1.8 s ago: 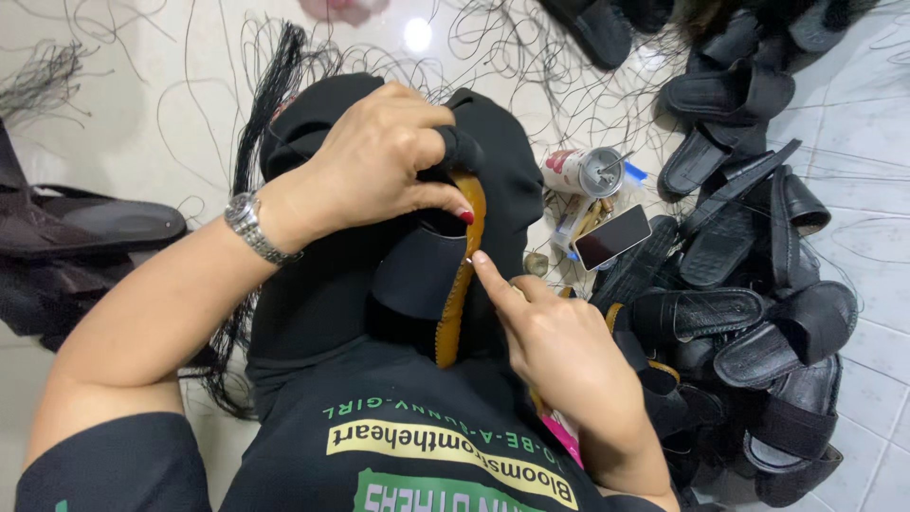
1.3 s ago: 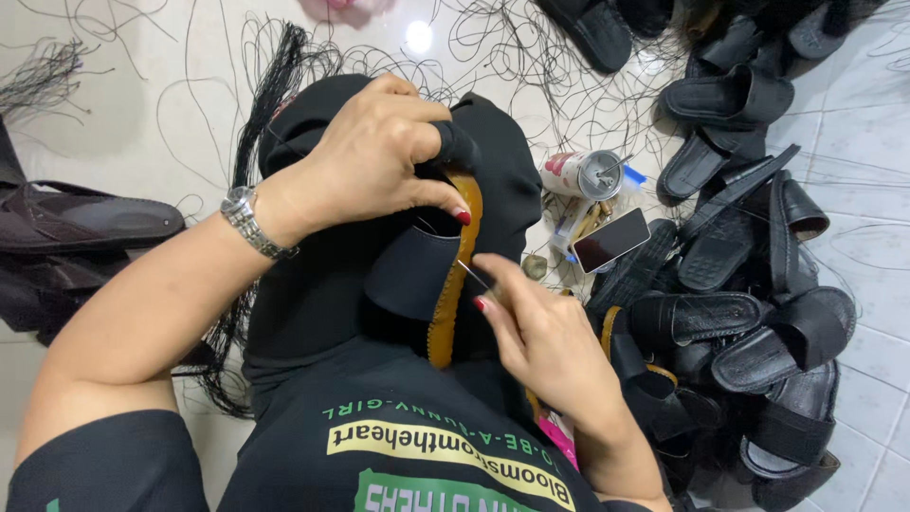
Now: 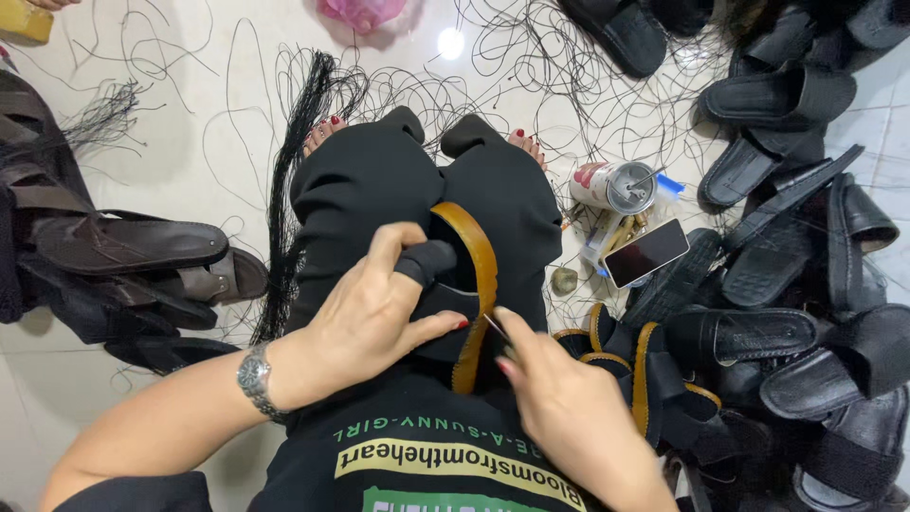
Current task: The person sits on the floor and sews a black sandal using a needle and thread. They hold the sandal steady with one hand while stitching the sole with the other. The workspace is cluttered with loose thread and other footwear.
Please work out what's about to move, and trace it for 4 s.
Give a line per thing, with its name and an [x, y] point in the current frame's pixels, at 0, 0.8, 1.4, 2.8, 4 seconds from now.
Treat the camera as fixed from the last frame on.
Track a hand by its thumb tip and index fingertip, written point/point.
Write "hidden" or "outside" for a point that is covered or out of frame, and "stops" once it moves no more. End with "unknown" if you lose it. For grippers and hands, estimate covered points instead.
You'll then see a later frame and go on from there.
wooden-handled sewing awl: [505, 338] [544, 345] [731, 313] [527, 326] [485, 305]
black stitching thread: hidden [423, 266] [360, 249] [367, 225] hidden
left hand: [455, 316]/[436, 248] [422, 265]/[413, 261] [276, 207]/[265, 183] [284, 145]/[265, 119] [472, 227]/[467, 182]
right hand: [506, 367]/[501, 311] [548, 343]/[525, 315] [717, 289]/[723, 255] [521, 336]/[500, 300] [480, 325]/[503, 257]

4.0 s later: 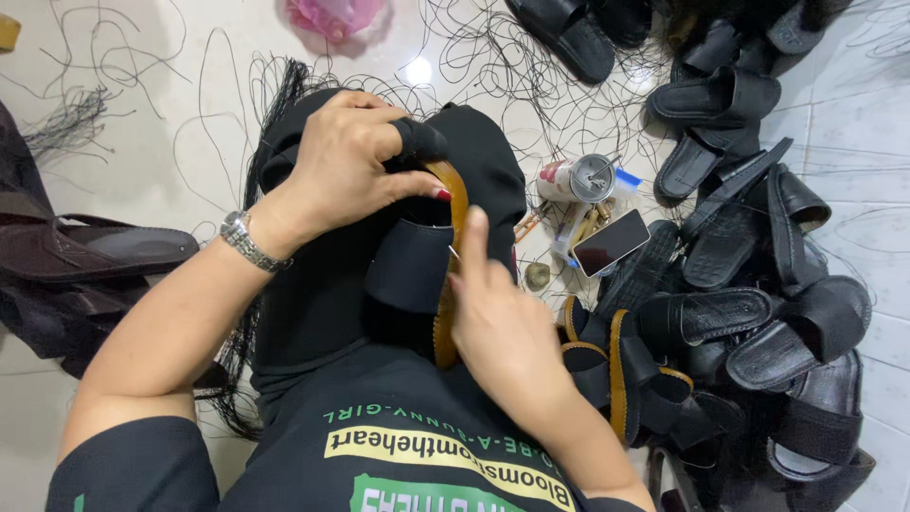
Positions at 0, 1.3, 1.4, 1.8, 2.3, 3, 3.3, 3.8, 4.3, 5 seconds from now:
black sandal with tan sole: [427, 263] [425, 254] [425, 254] [425, 254] [425, 254] [425, 254] [428, 243] [396, 236] [416, 235] [417, 245]
wooden-handled sewing awl: [461, 265] [556, 308] [533, 290] [487, 287] [706, 272] [510, 281] [480, 229] [434, 234] [484, 269] [496, 265]
black stitching thread: hidden [471, 268] [473, 271] [468, 262] [489, 261] [455, 253] hidden hidden hidden hidden
left hand: [445, 192]/[438, 148] [381, 195]/[395, 167] [391, 205]/[407, 179] [405, 219]/[414, 191] [354, 224]/[377, 189] [400, 154]/[402, 205] [353, 263]/[355, 285] [397, 288]/[397, 298] [246, 139]/[180, 107] [428, 217]/[453, 155]
right hand: [456, 285]/[475, 217] [522, 325]/[533, 288] [485, 292]/[505, 258] [472, 270]/[479, 260] [695, 233]/[691, 204] [466, 265]/[466, 269] [440, 218]/[464, 146] [423, 211]/[419, 151] [493, 301]/[481, 251] [492, 281]/[453, 243]

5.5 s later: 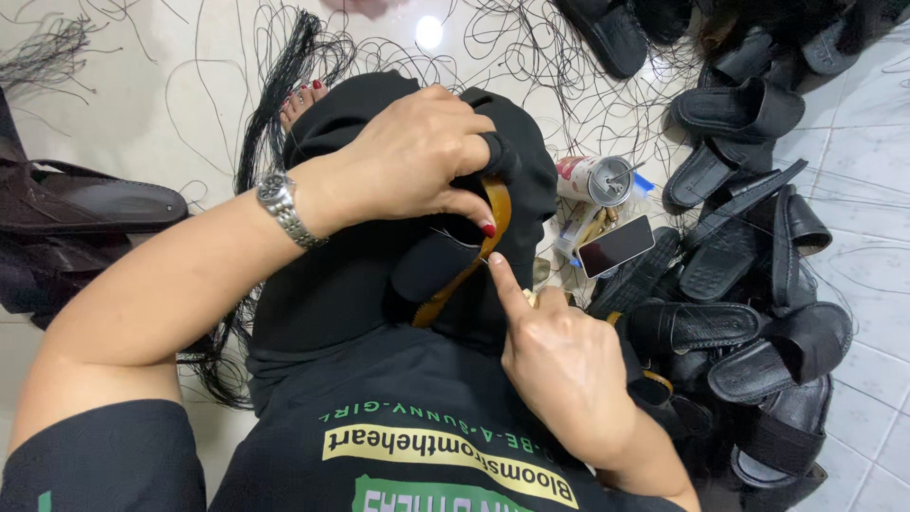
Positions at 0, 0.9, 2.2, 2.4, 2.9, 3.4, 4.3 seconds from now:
wooden-handled sewing awl: [523, 294] [480, 288] [520, 337] [527, 309] [496, 295] [491, 294] [525, 290]
black stitching thread: hidden hidden [479, 286] [427, 231] [433, 237] [428, 238] [482, 264]
left hand: [491, 234]/[452, 168] [486, 234]/[489, 170] [443, 245]/[426, 165] [448, 265]/[446, 185] [430, 222]/[422, 221] [408, 227]/[415, 214] [427, 283]/[387, 296]
right hand: [521, 319]/[496, 257] [475, 290]/[478, 269] [511, 345]/[505, 340] [489, 289]/[487, 284] [499, 273]/[490, 263] [498, 270]/[491, 256] [486, 262]/[489, 280]

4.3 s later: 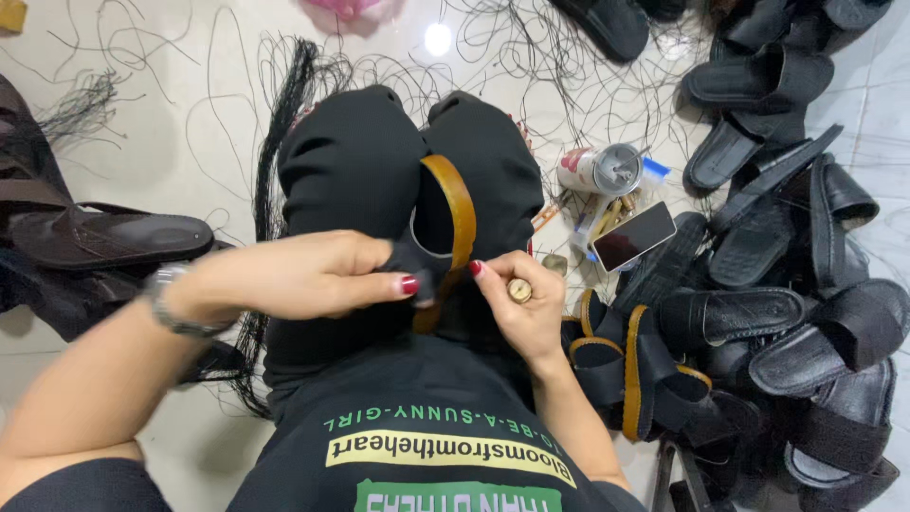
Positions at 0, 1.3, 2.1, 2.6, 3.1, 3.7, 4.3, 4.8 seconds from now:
wooden-handled sewing awl: [519, 290] [502, 303] [462, 284] [464, 289] [554, 321] [557, 320] [503, 334] [491, 325]
black stitching thread: [469, 267] hidden hidden [431, 245] [410, 233] [390, 230] [429, 231] [415, 239]
left hand: [410, 290]/[374, 305] [467, 216]/[471, 159] [401, 243]/[342, 228] [411, 262]/[362, 266] [379, 217]/[396, 194] [353, 212]/[366, 196] [377, 230]/[389, 217] [388, 236]/[394, 227]
right hand: [478, 265]/[483, 283] [505, 324]/[476, 263] [454, 292]/[471, 271] [455, 296]/[473, 268] [500, 318]/[528, 270] [511, 311]/[516, 271] [465, 328]/[477, 312] [488, 295]/[479, 273]

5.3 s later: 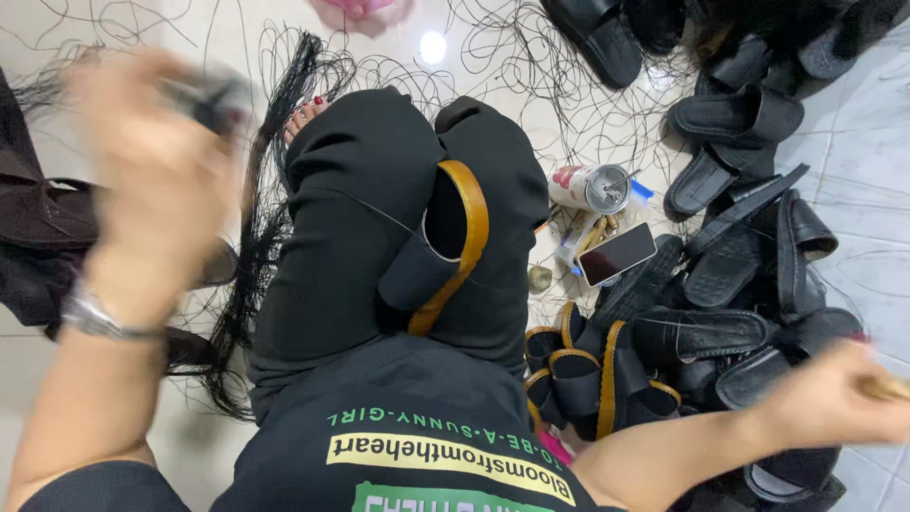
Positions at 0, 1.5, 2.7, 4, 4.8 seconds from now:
wooden-handled sewing awl: [880, 388] [525, 294] [488, 278] [529, 307] [851, 355]
black stitching thread: [373, 209] hidden hidden [474, 279] [367, 214]
left hand: [250, 139]/[240, 113] [466, 230]/[486, 169] [432, 218]/[405, 186] [423, 239]/[434, 201] [209, 134]/[198, 141]
right hand: [850, 342]/[874, 336] [521, 312]/[488, 259] [483, 284]/[496, 270] [495, 308]/[496, 308] [813, 310]/[844, 304]

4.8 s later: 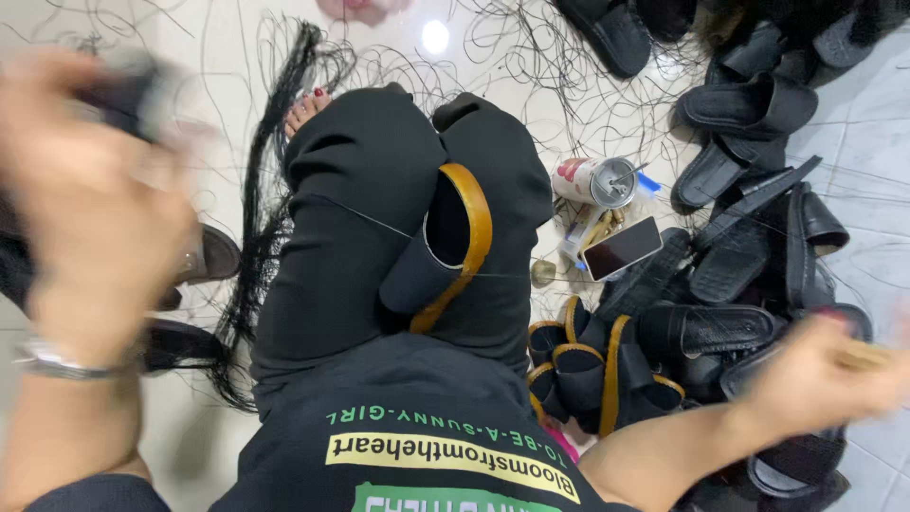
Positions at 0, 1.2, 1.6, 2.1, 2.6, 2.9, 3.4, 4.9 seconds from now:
wooden-handled sewing awl: [859, 357] [517, 289] [517, 296] [476, 285] [469, 291] [483, 293] [520, 294] [545, 315]
black stitching thread: [363, 216] hidden hidden hidden [452, 243] [453, 253] [469, 271] [383, 220]
left hand: [198, 135]/[187, 143] [419, 172]/[345, 139] [483, 222]/[446, 184] [452, 234]/[421, 178] [429, 253]/[440, 249] [427, 252]/[421, 253] [416, 231]/[437, 206] [329, 201]/[333, 177]
right hand: [821, 311]/[854, 306] [505, 295]/[478, 259] [522, 321]/[488, 255] [466, 304]/[476, 266] [458, 295]/[473, 274] [479, 317]/[484, 273] [498, 280]/[508, 271] [503, 323]/[510, 316]

